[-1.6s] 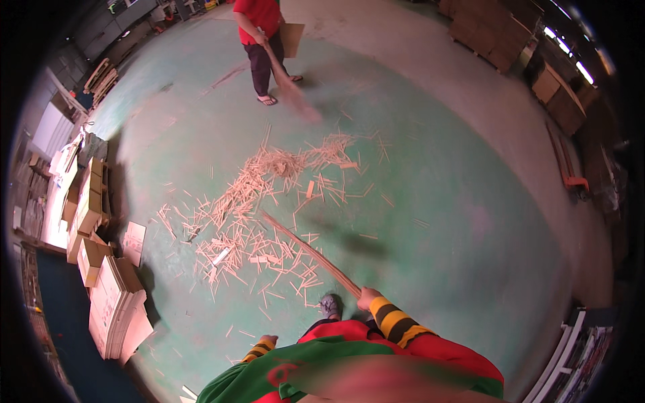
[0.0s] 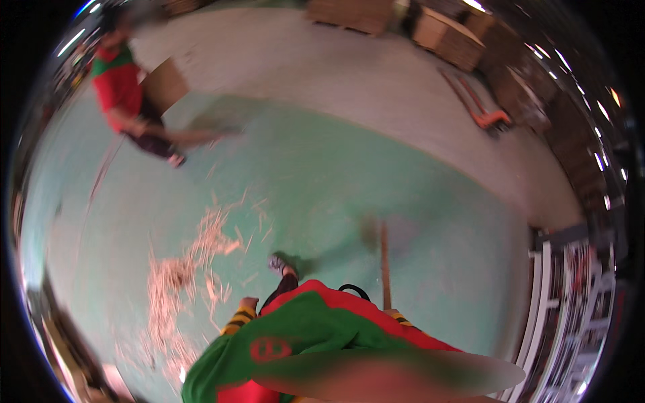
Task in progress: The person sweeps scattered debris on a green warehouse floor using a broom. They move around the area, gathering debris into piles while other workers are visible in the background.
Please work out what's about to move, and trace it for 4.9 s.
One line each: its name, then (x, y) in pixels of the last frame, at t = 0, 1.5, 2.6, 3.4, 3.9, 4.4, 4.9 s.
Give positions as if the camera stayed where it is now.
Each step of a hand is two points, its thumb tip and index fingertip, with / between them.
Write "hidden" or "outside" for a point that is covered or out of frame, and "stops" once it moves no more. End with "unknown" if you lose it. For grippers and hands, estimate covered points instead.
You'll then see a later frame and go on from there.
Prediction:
straw hand broom: (385, 264) (285, 160) (281, 192) (206, 260) (243, 262) (200, 252) (246, 302)
pile of cardboard scraps: (181, 282) (181, 282) (181, 282) (173, 307) (178, 310) (174, 312) (180, 327)
left hand: (256, 305)/(256, 304) (282, 275)/(281, 281) (261, 296)/(263, 299) (284, 311)/(287, 312) (330, 275)/(332, 276) (273, 277)/(269, 277) (300, 224)/(290, 236)
right hand: (381, 320)/(382, 318) (306, 195)/(307, 193) (303, 195)/(307, 194) (225, 232)/(228, 230) (227, 212)/(225, 210) (203, 209)/(201, 205) (231, 242)/(229, 242)

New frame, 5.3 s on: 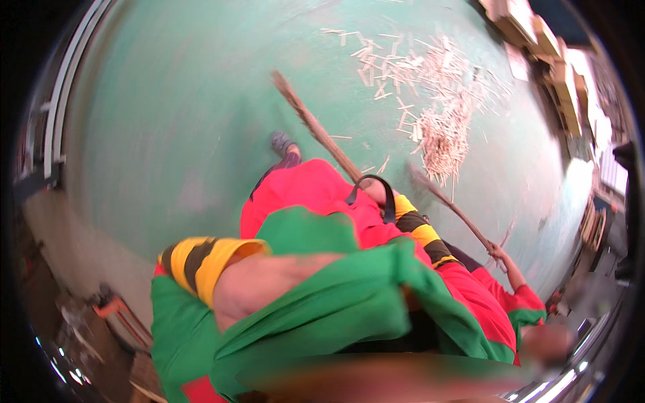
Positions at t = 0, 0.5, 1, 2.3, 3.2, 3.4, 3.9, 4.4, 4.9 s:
straw hand broom: (321, 134) (315, 104) (316, 47) (450, 74) (435, 3) (453, 40) (453, 61) (423, 27) (447, 80)
pile of cardboard scraps: (441, 111) (441, 111) (441, 111) (465, 99) (466, 79) (466, 87) (478, 98) (481, 101) (486, 94)
left hand: (306, 373)/(361, 347) (108, 94)/(162, 63) unknown
right hand: (360, 196)/(364, 193) (349, 159)/(357, 160) (343, 87)/(349, 92) (433, 97)/(433, 103) (430, 13)/(427, 17) (449, 47)/(444, 51) (443, 74)/(440, 77) (410, 42)/(405, 47) (427, 94)/(427, 99)

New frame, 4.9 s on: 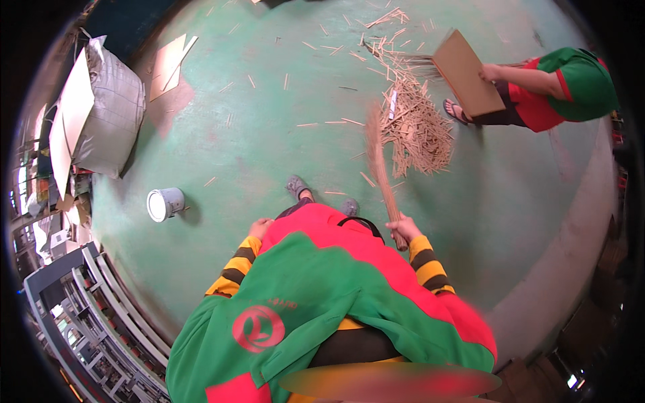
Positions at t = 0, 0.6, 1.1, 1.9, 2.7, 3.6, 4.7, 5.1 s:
straw hand broom: (381, 171) (344, 190) (341, 140) (195, 172) (166, 157) (123, 202) (118, 232) (155, 222)
pile of cardboard scraps: (415, 123) (405, 125) (401, 121) stops
left hand: (271, 220)/(271, 221) (276, 228)/(275, 229) (266, 227)/(268, 202) (91, 361)/(75, 351) (92, 253)/(94, 252) (160, 268)/(164, 267) (157, 263)/(161, 262) (171, 281)/(175, 281)
right hand: (388, 226)/(392, 216) (418, 241)/(416, 232) (380, 189)/(381, 180) (236, 179)/(238, 161) (181, 164)/(184, 161) (125, 205)/(127, 201) (120, 225)/(123, 214) (165, 217)/(170, 210)

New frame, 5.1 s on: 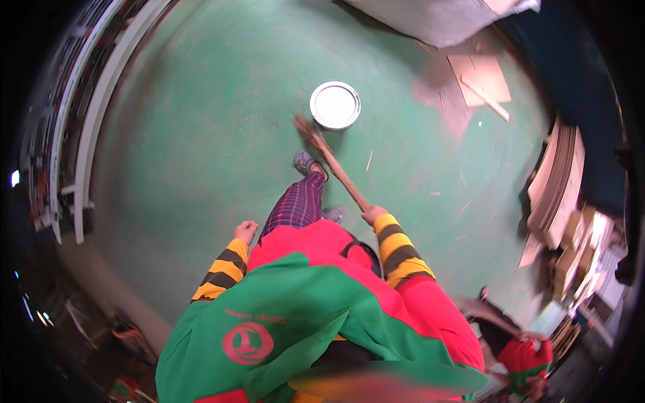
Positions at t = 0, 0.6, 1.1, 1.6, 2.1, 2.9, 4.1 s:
straw hand broom: (336, 168) (409, 263) (417, 228) (475, 212) (468, 133) (480, 289) (473, 311)
pile of cardboard scraps: (432, 317) (432, 317) (432, 317) (432, 317) (432, 317) (432, 317) (483, 334)
left hand: (257, 223)/(256, 223) (302, 196)/(300, 193) (311, 174)/(305, 171) (389, 106)/(384, 108) (370, 127)/(363, 122) (491, 169)/(486, 164) (517, 224)/(514, 219)
right hand: (363, 216)/(370, 215) (379, 299)/(378, 298) (396, 265)/(395, 264) (454, 239)/(450, 239) (455, 164)/(453, 162) (471, 288)/(466, 290) (467, 303)/(460, 309)

